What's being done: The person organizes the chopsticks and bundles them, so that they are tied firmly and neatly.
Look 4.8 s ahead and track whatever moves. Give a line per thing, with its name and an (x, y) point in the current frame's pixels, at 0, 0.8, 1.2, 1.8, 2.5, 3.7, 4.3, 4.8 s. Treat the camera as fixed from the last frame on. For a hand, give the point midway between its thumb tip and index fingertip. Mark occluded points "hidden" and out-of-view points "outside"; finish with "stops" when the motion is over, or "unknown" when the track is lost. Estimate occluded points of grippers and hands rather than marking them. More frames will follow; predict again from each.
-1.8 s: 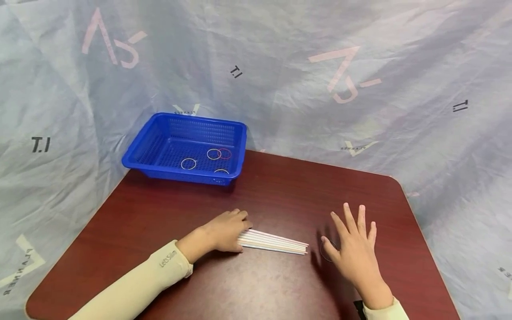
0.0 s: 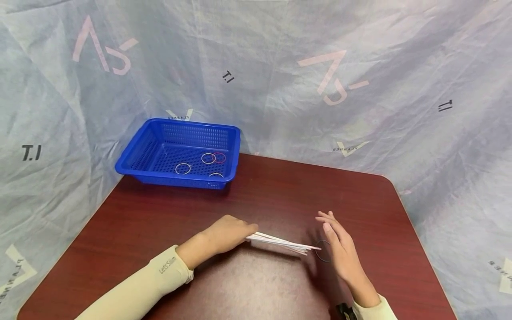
bundle of white chopsticks: (264, 239) (264, 233) (265, 236) (265, 235) (261, 232) (260, 222) (260, 216) (260, 217)
blue rubber band: (323, 252) (323, 252) (323, 252) (323, 252) (321, 249) (298, 233) (300, 230) (298, 226)
left hand: (248, 236) (259, 237) (258, 239) (254, 238) (251, 241) (253, 231) (252, 226) (252, 227)
right hand: (322, 222) (300, 220) (304, 220) (313, 218) (323, 256) (302, 254) (308, 249) (295, 248)

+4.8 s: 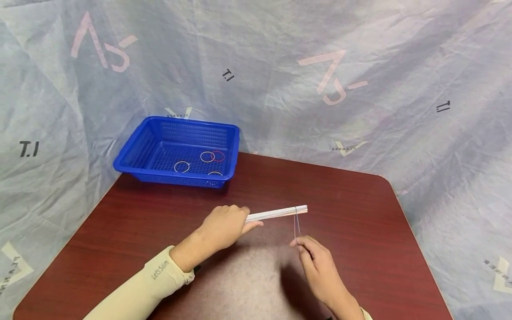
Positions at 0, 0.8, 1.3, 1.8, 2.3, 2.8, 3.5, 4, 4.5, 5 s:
bundle of white chopsticks: (258, 216) (258, 220) (263, 225) (267, 229) (265, 232) (259, 222) (256, 224) (257, 222) (262, 229) (260, 234)
blue rubber band: (297, 225) (300, 228) (313, 240) (314, 246) (305, 243) (301, 229) (294, 233) (298, 236) (308, 246) (303, 250)
left hand: (251, 225) (251, 227) (253, 231) (254, 234) (254, 235) (251, 228) (249, 229) (250, 229) (254, 235) (252, 238)
right hand: (293, 247) (303, 237) (310, 229) (310, 233) (302, 237) (299, 241) (291, 255) (293, 245) (305, 237) (298, 252)

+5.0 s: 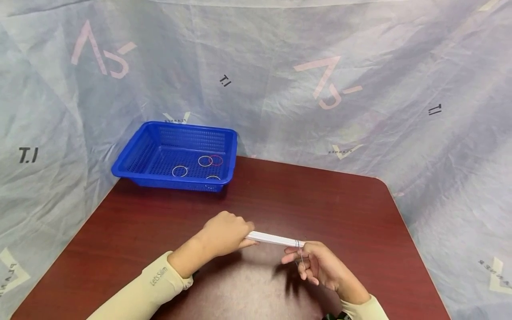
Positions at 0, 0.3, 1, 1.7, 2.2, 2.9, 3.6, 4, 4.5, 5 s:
bundle of white chopsticks: (258, 236) (252, 224) (253, 229) (252, 230) (251, 226) (252, 225) (256, 238) (259, 240) (254, 228) (257, 233)
blue rubber band: (301, 252) (294, 230) (291, 235) (294, 241) (295, 234) (296, 229) (300, 244) (301, 243) (293, 228) (296, 238)
left hand: (250, 241) (245, 232) (245, 236) (246, 237) (244, 235) (245, 232) (248, 244) (253, 245) (246, 234) (246, 239)
right hand: (296, 254) (300, 244) (289, 252) (293, 250) (304, 241) (307, 240) (315, 239) (310, 238) (312, 239) (299, 240)

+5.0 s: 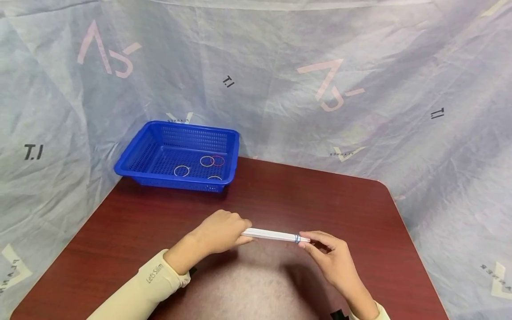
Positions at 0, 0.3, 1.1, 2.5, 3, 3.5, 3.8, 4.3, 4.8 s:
bundle of white chopsticks: (258, 233) (262, 236) (263, 234) (269, 237) (273, 242) (271, 237) (268, 234) (270, 234) (273, 239)
blue rubber band: (297, 239) (299, 243) (291, 239) (287, 240) (288, 245) (293, 242) (289, 237) (290, 237) (286, 241)
left hand: (247, 239) (251, 241) (250, 240) (256, 241) (262, 247) (255, 242) (249, 240) (250, 239) (253, 243)
right hand: (300, 241) (299, 245) (294, 243) (281, 244) (277, 246) (285, 246) (291, 243) (288, 247) (281, 251)

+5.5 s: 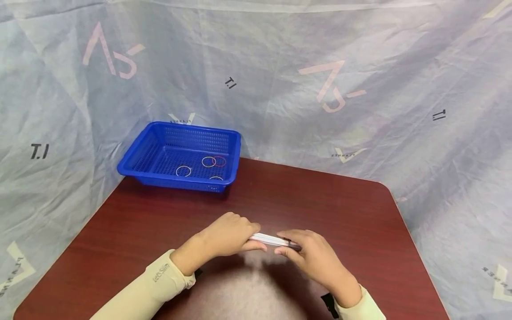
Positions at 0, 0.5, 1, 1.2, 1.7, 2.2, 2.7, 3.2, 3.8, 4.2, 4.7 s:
blue rubber band: (290, 244) (287, 238) (283, 239) (282, 240) (278, 241) (275, 237) (279, 234) (278, 237) (281, 234) (280, 235) (277, 238)
left hand: (257, 244) (256, 240) (261, 243) (263, 246) (255, 244) (256, 224) (243, 191) (247, 197) (255, 215) (255, 211) (262, 225)
right hand: (277, 247) (290, 248) (280, 249) (278, 252) (292, 237) (309, 222) (315, 218) (307, 226) (309, 223) (318, 216) (303, 227)

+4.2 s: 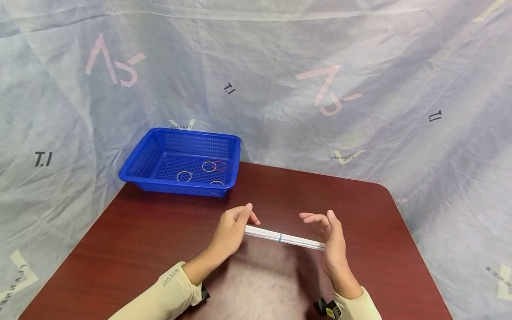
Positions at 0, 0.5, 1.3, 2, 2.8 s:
bundle of white chopsticks: (280, 237) (275, 239) (270, 245) (263, 246) (261, 248)
blue rubber band: (280, 237) (277, 240) (274, 246) (266, 247) (263, 248)
left hand: (255, 214) (262, 228) (252, 243) (238, 248) (232, 247)
right hand: (318, 217) (303, 229) (297, 257) (291, 256) (287, 258)

